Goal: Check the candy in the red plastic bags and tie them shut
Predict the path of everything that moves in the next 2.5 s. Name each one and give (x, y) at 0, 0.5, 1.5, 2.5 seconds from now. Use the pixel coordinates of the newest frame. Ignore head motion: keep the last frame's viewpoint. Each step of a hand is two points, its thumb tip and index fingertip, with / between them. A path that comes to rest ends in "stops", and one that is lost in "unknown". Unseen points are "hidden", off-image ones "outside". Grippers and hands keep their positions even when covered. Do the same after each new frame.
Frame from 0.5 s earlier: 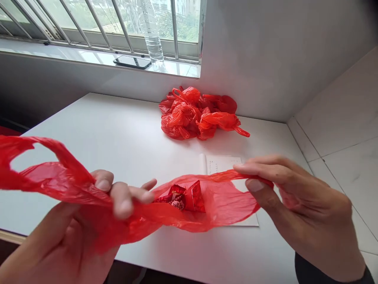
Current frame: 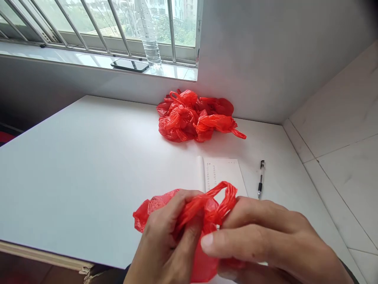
red plastic bag of candy: (186, 225) (184, 224) (181, 222) (166, 222)
right hand: (223, 255)/(211, 248) (227, 226)/(216, 186) (185, 216)/(177, 194) (204, 189)/(209, 197)

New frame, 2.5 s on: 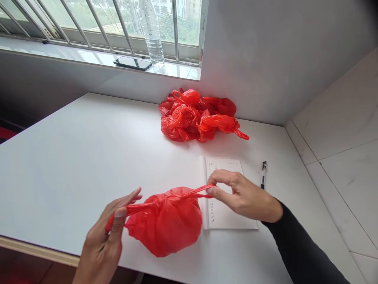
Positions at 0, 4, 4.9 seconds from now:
red plastic bag of candy: (219, 125) (170, 183) (175, 186)
right hand: (207, 189)/(212, 198) (200, 173)/(190, 166) (195, 185)/(190, 175)

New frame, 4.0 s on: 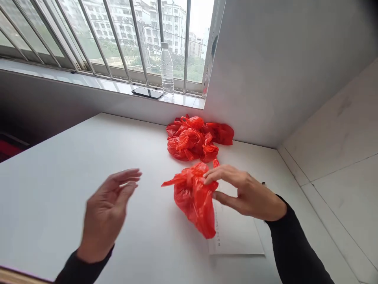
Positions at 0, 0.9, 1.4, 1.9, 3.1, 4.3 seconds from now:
red plastic bag of candy: (196, 197) (189, 203) (183, 207) (190, 227) (183, 226) (185, 233)
red wrapped candy packets: hidden hidden hidden (182, 211) (176, 218) (182, 220)
right hand: (216, 191)/(208, 184) (208, 203)/(202, 193) (211, 229)/(200, 199) outside/(218, 278) (205, 236)/(198, 234) (199, 220)/(193, 224)

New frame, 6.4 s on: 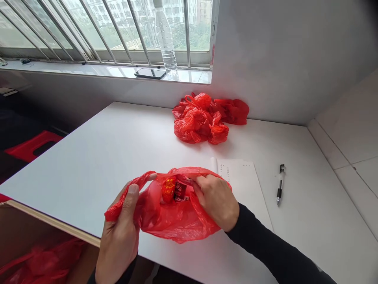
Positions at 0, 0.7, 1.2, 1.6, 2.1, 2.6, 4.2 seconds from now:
left hand: (139, 182)/(151, 176) (137, 186)/(146, 179) (143, 190)/(148, 177) (145, 189)/(148, 176) (144, 188)/(148, 175) (142, 188)/(147, 176) (140, 189)/(145, 176)
right hand: (199, 182)/(189, 181) (188, 193)/(183, 187) (187, 186)/(186, 190) (189, 200)/(178, 196) (184, 209)/(169, 199) (183, 211)/(167, 201) unknown

